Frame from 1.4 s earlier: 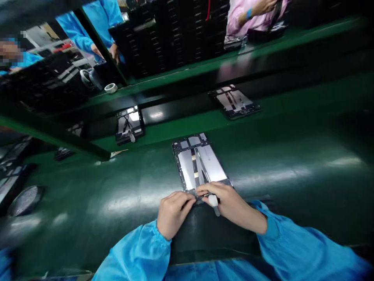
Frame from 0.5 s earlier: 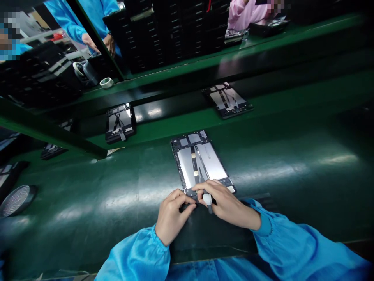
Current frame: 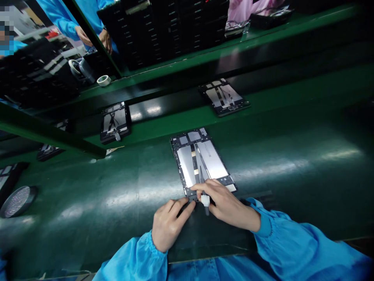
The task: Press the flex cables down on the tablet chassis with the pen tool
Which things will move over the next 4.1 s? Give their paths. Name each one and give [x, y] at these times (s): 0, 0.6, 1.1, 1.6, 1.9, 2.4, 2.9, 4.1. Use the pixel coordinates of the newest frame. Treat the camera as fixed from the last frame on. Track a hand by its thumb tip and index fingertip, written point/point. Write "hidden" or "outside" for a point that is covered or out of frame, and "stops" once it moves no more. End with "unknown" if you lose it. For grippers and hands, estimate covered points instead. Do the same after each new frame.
black pen tool with white band: [205, 201] [235, 201] [232, 199] [227, 200] [235, 196] [223, 207] [227, 217] [205, 174]
left hand: [186, 209]/[194, 200] [187, 208]/[197, 199] [187, 208]/[197, 200] [187, 208]/[197, 200] [185, 208]/[197, 201] [185, 208]/[195, 202] [202, 240]/[212, 239] [189, 207]/[193, 203]
right hand: [213, 200]/[191, 191] [218, 199]/[204, 188] [218, 197]/[213, 199] [213, 198]/[208, 200] [221, 194]/[216, 198] [209, 208]/[203, 207] [213, 220]/[218, 223] [194, 185]/[200, 183]

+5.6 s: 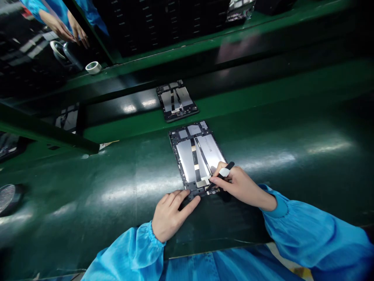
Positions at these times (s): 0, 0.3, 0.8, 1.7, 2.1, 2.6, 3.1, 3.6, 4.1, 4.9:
black pen tool with white band: [222, 173] [221, 174] [231, 169] [247, 163] [235, 163] [236, 162] [243, 174] [221, 196] [216, 193] [214, 197]
open tablet chassis: [197, 158] [197, 158] [197, 158] [203, 92] [190, 95] stops
open tablet chassis: [176, 101] [176, 101] [176, 101] [176, 101] [160, 103] [173, 154] [201, 160] [202, 156] stops
left hand: [186, 203]/[198, 197] [185, 203]/[197, 195] [189, 203]/[199, 195] [191, 110]/[190, 106] [145, 110]/[140, 111] [152, 154]/[149, 153] [184, 197]/[183, 176] [199, 194]/[199, 194] [200, 195]/[200, 197] [192, 204]/[202, 195]
right hand: [210, 177]/[215, 182] [209, 178]/[214, 183] [216, 167]/[221, 174] [234, 158]/[225, 154] [224, 159]/[215, 155] [227, 155]/[219, 147] [232, 183]/[227, 162] [210, 191]/[198, 187] [208, 191]/[195, 185] [211, 190]/[195, 185]

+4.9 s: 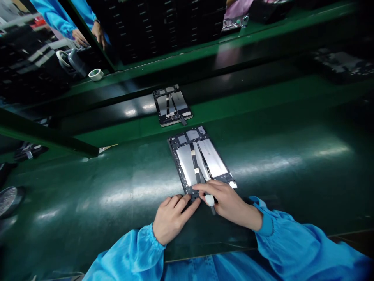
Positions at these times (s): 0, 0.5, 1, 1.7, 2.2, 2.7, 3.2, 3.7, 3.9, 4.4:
black pen tool with white band: [209, 201] [226, 202] [236, 195] [219, 192] [223, 191] [223, 191] [232, 182] [204, 171] stops
left hand: [188, 207]/[199, 199] [194, 207]/[198, 198] [188, 207]/[197, 200] [198, 221]/[208, 214] [203, 225]/[207, 214] [202, 224]/[207, 214] [202, 224]/[206, 215] [188, 206]/[192, 201] stops
right hand: [207, 193]/[191, 188] [213, 201]/[205, 198] [221, 193]/[215, 195] [207, 193]/[203, 191] [210, 197]/[214, 198] [210, 196]/[214, 198] [214, 185]/[218, 191] [193, 179]/[198, 180] stops

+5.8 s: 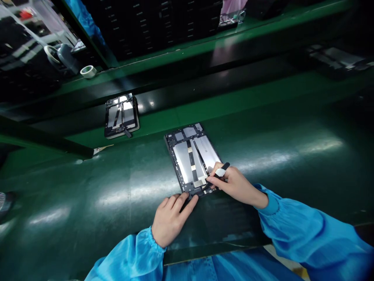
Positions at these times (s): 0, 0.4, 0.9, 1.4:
black pen tool with white band: [219, 173] [218, 173] [222, 170] [249, 154]
open tablet chassis: [193, 159] [193, 159] [193, 159] [192, 138]
left hand: [185, 206]/[195, 196] [185, 205]/[195, 195] [185, 205]/[194, 196] [192, 168]/[192, 157]
right hand: [206, 177]/[211, 182] [205, 177]/[210, 181] [208, 173]/[214, 177] [238, 146]/[228, 144]

